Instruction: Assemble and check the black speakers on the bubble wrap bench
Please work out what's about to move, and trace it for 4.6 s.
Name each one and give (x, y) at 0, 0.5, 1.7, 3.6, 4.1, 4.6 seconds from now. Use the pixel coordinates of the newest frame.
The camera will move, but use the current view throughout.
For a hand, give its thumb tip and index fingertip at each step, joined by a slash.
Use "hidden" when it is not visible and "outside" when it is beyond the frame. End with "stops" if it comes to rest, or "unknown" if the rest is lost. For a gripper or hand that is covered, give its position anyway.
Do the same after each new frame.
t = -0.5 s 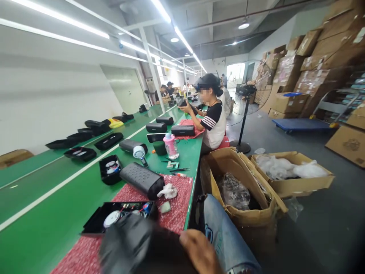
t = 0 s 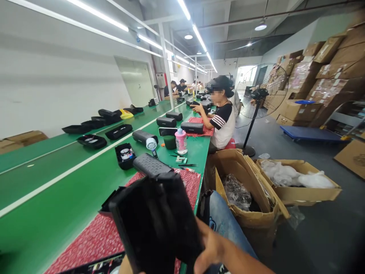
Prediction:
black textured speaker cover: (178, 215) hidden (173, 161) (130, 206) (131, 206) (136, 201)
black textured speaker cover: hidden (102, 246) hidden hidden hidden outside

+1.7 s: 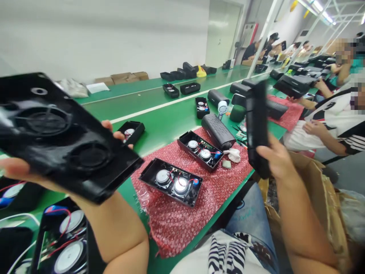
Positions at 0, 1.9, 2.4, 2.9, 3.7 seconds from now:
black textured speaker cover: (258, 129) (195, 146) (195, 147) (200, 146) (200, 146)
black textured speaker cover: (64, 137) hidden (58, 127) (153, 144) (179, 181)
right hand: (252, 151)/(255, 130) (197, 152)/(202, 140) (189, 146)/(190, 134) (202, 147)/(197, 144) (220, 170)/(215, 168)

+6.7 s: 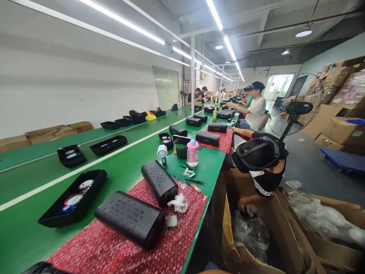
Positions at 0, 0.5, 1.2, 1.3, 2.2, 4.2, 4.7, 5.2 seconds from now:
black textured speaker cover: (129, 214) (129, 214) (119, 240) (118, 242) outside (95, 259) (94, 256) outside
black speaker base with two drivers: (125, 230) (125, 230) (133, 228) (131, 225) (133, 253) (117, 253) (116, 251) (125, 262)

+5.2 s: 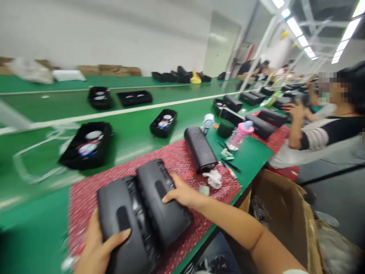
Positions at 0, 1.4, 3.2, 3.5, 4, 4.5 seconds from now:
black textured speaker cover: (151, 207) (184, 187) (136, 203) (140, 207) (126, 203) (126, 203)
black textured speaker cover: hidden (116, 246) (80, 248) (64, 247) stops
black speaker base with two drivers: (164, 199) (196, 196) (147, 238) (150, 235) (146, 239) (146, 239)
black speaker base with two drivers: hidden (145, 223) outside outside stops
right hand: (162, 202)/(164, 179) (182, 189)/(183, 168) (185, 154)/(190, 143) (193, 152)/(203, 139) stops

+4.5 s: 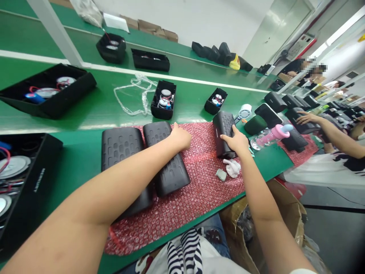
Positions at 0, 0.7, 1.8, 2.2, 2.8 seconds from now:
assembled black speaker with white logo: (226, 135) (227, 136) (232, 122) (228, 127) (226, 128)
left hand: (188, 146)/(186, 142) (190, 146)/(186, 142) (225, 203)/(241, 186) (230, 154)/(214, 110) (221, 148)/(215, 113)
right hand: (221, 135)/(233, 126) (229, 129)/(230, 128) (247, 121)/(227, 124) (237, 127)/(218, 128) (235, 130)/(216, 128)

